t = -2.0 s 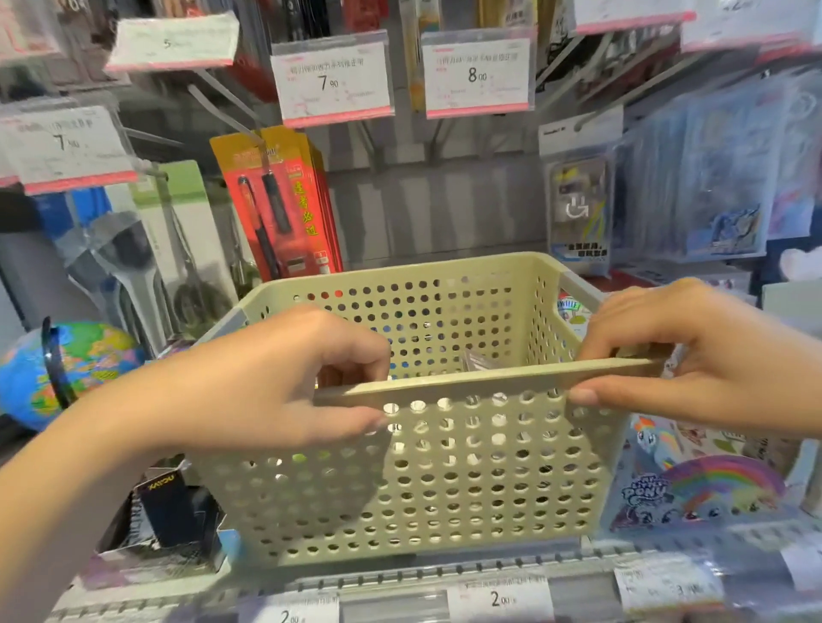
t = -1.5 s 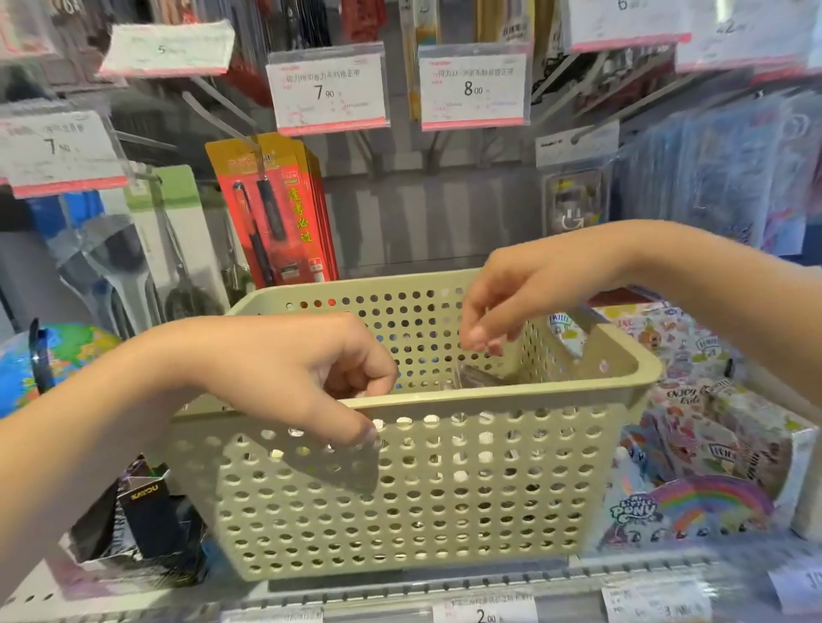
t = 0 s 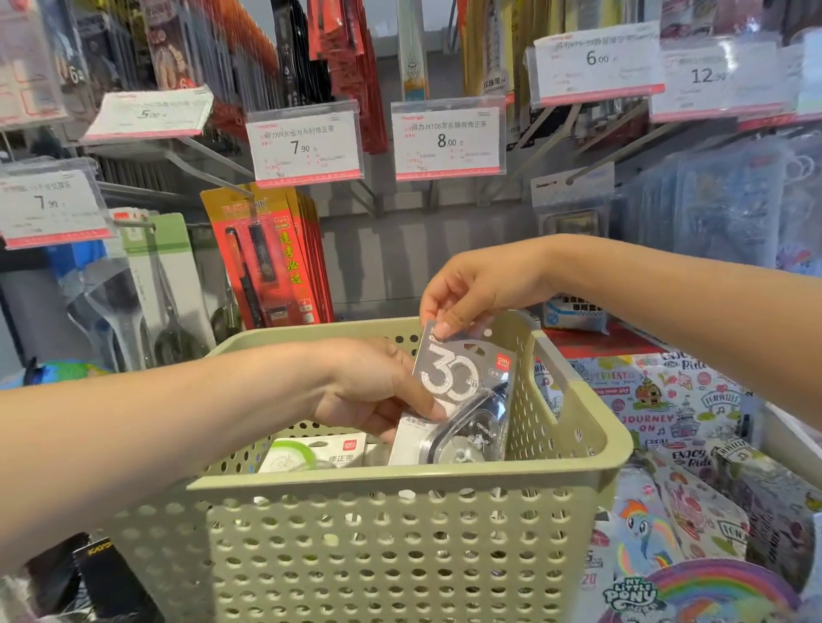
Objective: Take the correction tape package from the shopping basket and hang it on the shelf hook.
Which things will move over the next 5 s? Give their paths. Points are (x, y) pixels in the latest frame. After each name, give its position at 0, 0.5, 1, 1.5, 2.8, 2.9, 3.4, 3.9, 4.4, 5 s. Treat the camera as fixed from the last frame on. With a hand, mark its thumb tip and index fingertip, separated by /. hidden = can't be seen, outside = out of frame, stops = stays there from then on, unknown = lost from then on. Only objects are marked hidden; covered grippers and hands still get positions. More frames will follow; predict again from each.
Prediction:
gray '30' correction tape package: (456, 405) (368, 401) (334, 388) (335, 371) (360, 346) (369, 344) (418, 322) (460, 304) (483, 321) (475, 319)
gray '30' correction tape package: hidden (474, 450) (471, 450) (474, 430) (421, 320) (424, 319) (452, 292) (489, 265) (538, 260) (586, 215)
left hand: (437, 424)/(441, 413) (353, 405)/(364, 398) (318, 388)/(336, 386) (324, 372)/(346, 362) (415, 277)/(411, 315) (412, 279)/(422, 313) (430, 251)/(449, 285) (464, 232)/(486, 261) (521, 222)/(524, 269) (461, 308)/(487, 282)
right hand: (439, 336)/(430, 334) (446, 362)/(429, 376) (466, 422)/(453, 419) (459, 400)/(457, 399) (405, 217)/(401, 232) (406, 218)/(400, 222) (509, 219)/(537, 191) (535, 266)/(511, 278) (582, 250)/(551, 265) (637, 199)/(606, 205)

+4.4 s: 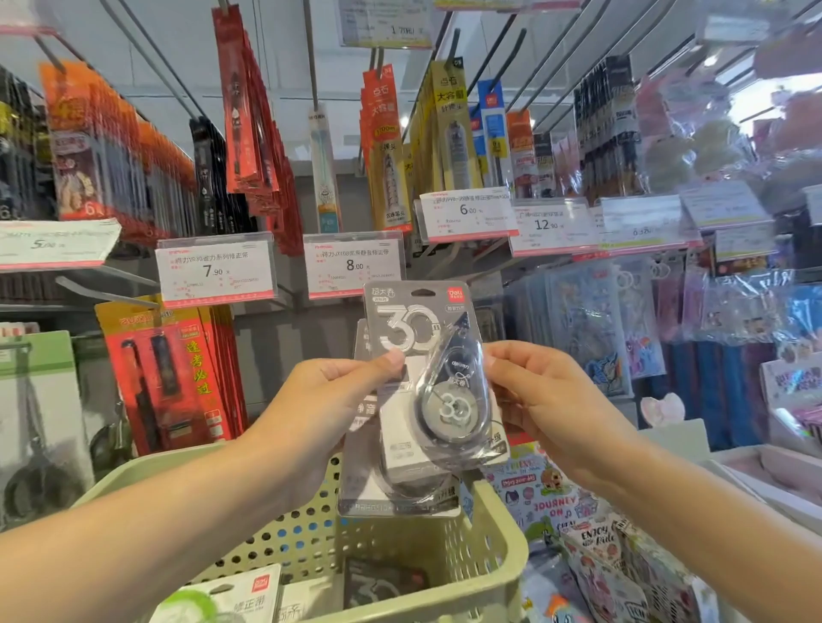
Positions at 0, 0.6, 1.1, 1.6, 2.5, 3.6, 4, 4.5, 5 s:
gray '30' correction tape package: (392, 437) (390, 428) (390, 431) (379, 432) (365, 440) (415, 387) (439, 379) (492, 352) (507, 340)
gray '30' correction tape package: (434, 379) (474, 328) (472, 306) (472, 318) (442, 325) (420, 320) stops
6.00 price tag: (469, 214) (469, 214) (469, 214) (469, 214) (469, 214) (469, 214) (469, 214) (469, 214) (485, 207)
left hand: (418, 345)/(427, 381) (375, 417)/(397, 391) (375, 422)/(397, 396) (366, 420)/(389, 395) (350, 425)/(373, 399) (390, 376)/(367, 359) (411, 367)/(389, 351) (417, 250)/(405, 235) (440, 223)/(447, 218)
right hand: (475, 358)/(452, 372) (513, 311)/(492, 315) (508, 285)/(490, 293) (506, 299)/(491, 304) (476, 311)/(467, 314) (459, 369)/(443, 365) (479, 391)/(450, 391) (522, 363)/(496, 361) (532, 346)/(511, 346)

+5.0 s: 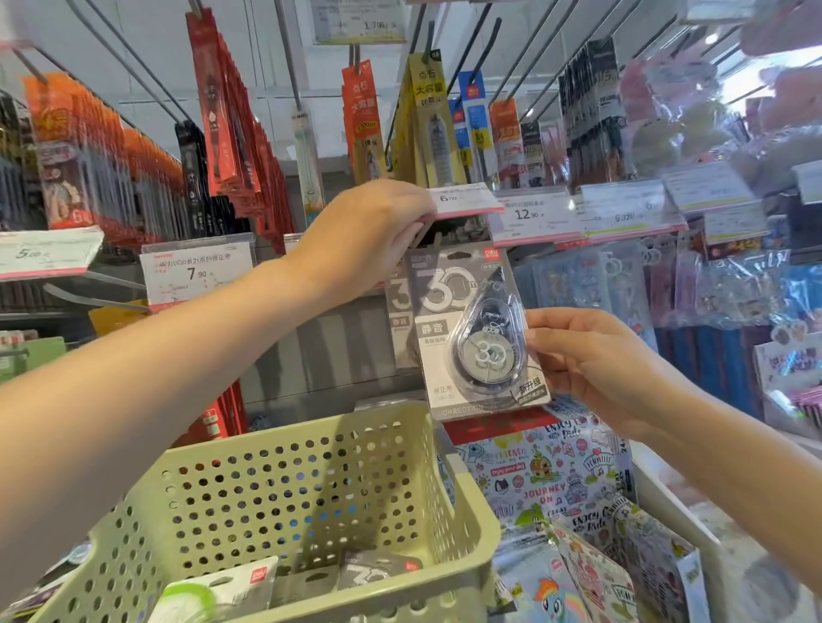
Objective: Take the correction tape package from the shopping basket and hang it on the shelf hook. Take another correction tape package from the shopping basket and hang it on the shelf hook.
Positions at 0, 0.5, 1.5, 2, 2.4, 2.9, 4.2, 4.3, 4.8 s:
gray '30' correction tape package: (475, 331) (457, 307) (428, 320) (429, 317) (403, 323) stops
gray '30' correction tape package: (379, 570) (379, 570) (379, 570) (379, 570) (379, 570) (379, 570) (365, 542) (361, 525) (341, 432)
6.00 price tag: (462, 200) (460, 196) (454, 204) (451, 206) (445, 209) stops
left hand: (417, 218)/(426, 212) (415, 201)/(436, 189) (413, 222)/(420, 221) (404, 250)/(421, 221) (387, 378)/(375, 360) (341, 532)/(331, 527) (345, 504)/(342, 491) (338, 484)/(333, 470) (329, 454)/(333, 423)
right hand: (513, 336)/(490, 337) (493, 307)/(471, 307) (461, 329)/(451, 322) (458, 328)/(456, 321) (461, 325)/(462, 298) (360, 459)/(359, 457) (362, 520)/(358, 482) (351, 502)/(354, 469) (333, 411)/(334, 399)

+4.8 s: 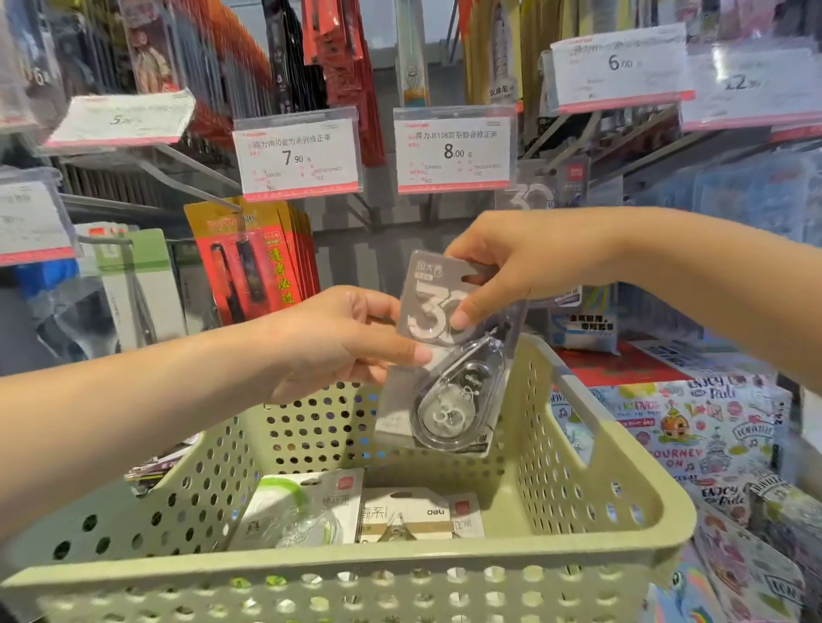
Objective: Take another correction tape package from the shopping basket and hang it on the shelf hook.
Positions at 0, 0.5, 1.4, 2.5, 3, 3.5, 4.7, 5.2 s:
gray '30' correction tape package: (450, 356) (475, 301) (487, 283) (487, 297) (500, 277) (506, 267) (585, 229) (663, 280)
white correction tape package: (462, 518) (462, 518) (462, 518) (467, 546) (479, 505) (477, 494) (481, 351) (496, 322)
left hand: (437, 378)/(434, 345) (439, 321)/(452, 317) (448, 417)/(478, 388) (464, 496)/(483, 498) (482, 440)/(494, 432) (462, 434)/(481, 419) (464, 263)/(486, 253) (505, 230)/(548, 179)
right hand: (443, 330)/(443, 317) (501, 244)/(467, 226) (495, 319)/(467, 258) (509, 327)/(468, 270) (517, 301)/(482, 252) (525, 289)/(488, 234) (602, 256)/(565, 194) (691, 266)/(633, 233)

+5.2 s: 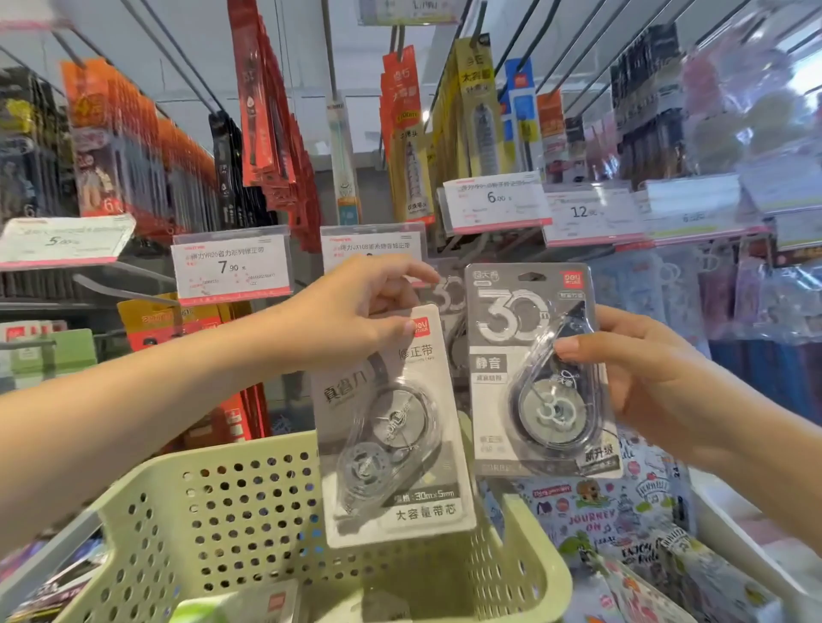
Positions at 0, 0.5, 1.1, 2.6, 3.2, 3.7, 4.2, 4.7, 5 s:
gray '30' correction tape package: (539, 370) (569, 348) (509, 311) (474, 319) (447, 293) stops
white correction tape package: (389, 428) (414, 412) (400, 400) (406, 395) (412, 418) (411, 430) (405, 432) (378, 355) (362, 343)
8.00 price tag: (374, 251) (374, 251) (374, 251) (374, 251) (374, 251) (376, 259) (386, 244) (383, 213) (382, 208)
left hand: (419, 326)/(450, 284) (441, 307)/(476, 207) (431, 298)/(471, 189) (432, 294)/(471, 187) (436, 312)/(474, 200) (359, 262)/(379, 242) (360, 261)/(378, 243) (351, 215)/(375, 214) (346, 204)/(373, 203)
right hand: (556, 359)/(516, 330) (579, 333)/(547, 323) (503, 281)/(489, 275) (462, 313)/(474, 314) (429, 392)/(424, 354) (451, 408)/(435, 381) (438, 401)/(422, 381) (405, 323)/(398, 315) (398, 313)/(389, 299)

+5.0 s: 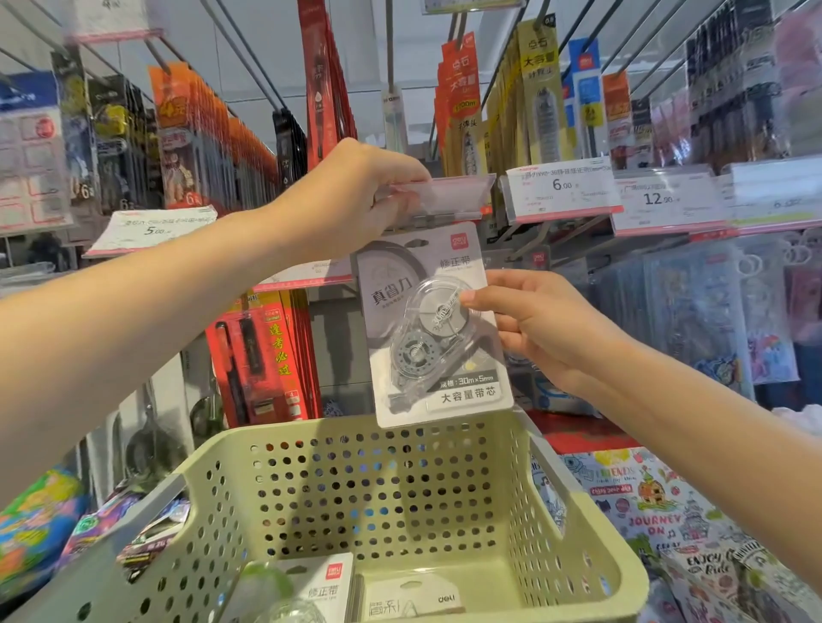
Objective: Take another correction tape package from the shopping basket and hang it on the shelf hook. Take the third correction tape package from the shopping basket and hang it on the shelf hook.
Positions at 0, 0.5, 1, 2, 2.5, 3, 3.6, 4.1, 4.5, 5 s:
white correction tape package: (430, 328) (427, 322) (434, 375) (432, 328) (434, 333) (434, 332) (436, 334) (426, 334) stops
8.00 price tag: (442, 198) (441, 197) (444, 195) (445, 198) (445, 200) (450, 228) (438, 249) stops
left hand: (408, 193)/(434, 193) (406, 187)/(429, 183) (411, 183)/(428, 173) (414, 186)/(424, 187) (417, 187)/(429, 186) (407, 237)/(425, 233) (398, 287)/(407, 264) (393, 484)/(392, 460) (368, 565)/(384, 533) (357, 567)/(369, 543)
right hand: (456, 302)/(447, 288) (453, 302)/(445, 284) (452, 346)/(443, 340) (456, 309)/(450, 292) (453, 312)/(452, 307) (446, 318)/(453, 309) (440, 328)/(452, 313) (438, 350)/(427, 336) (406, 550)/(409, 553) outside

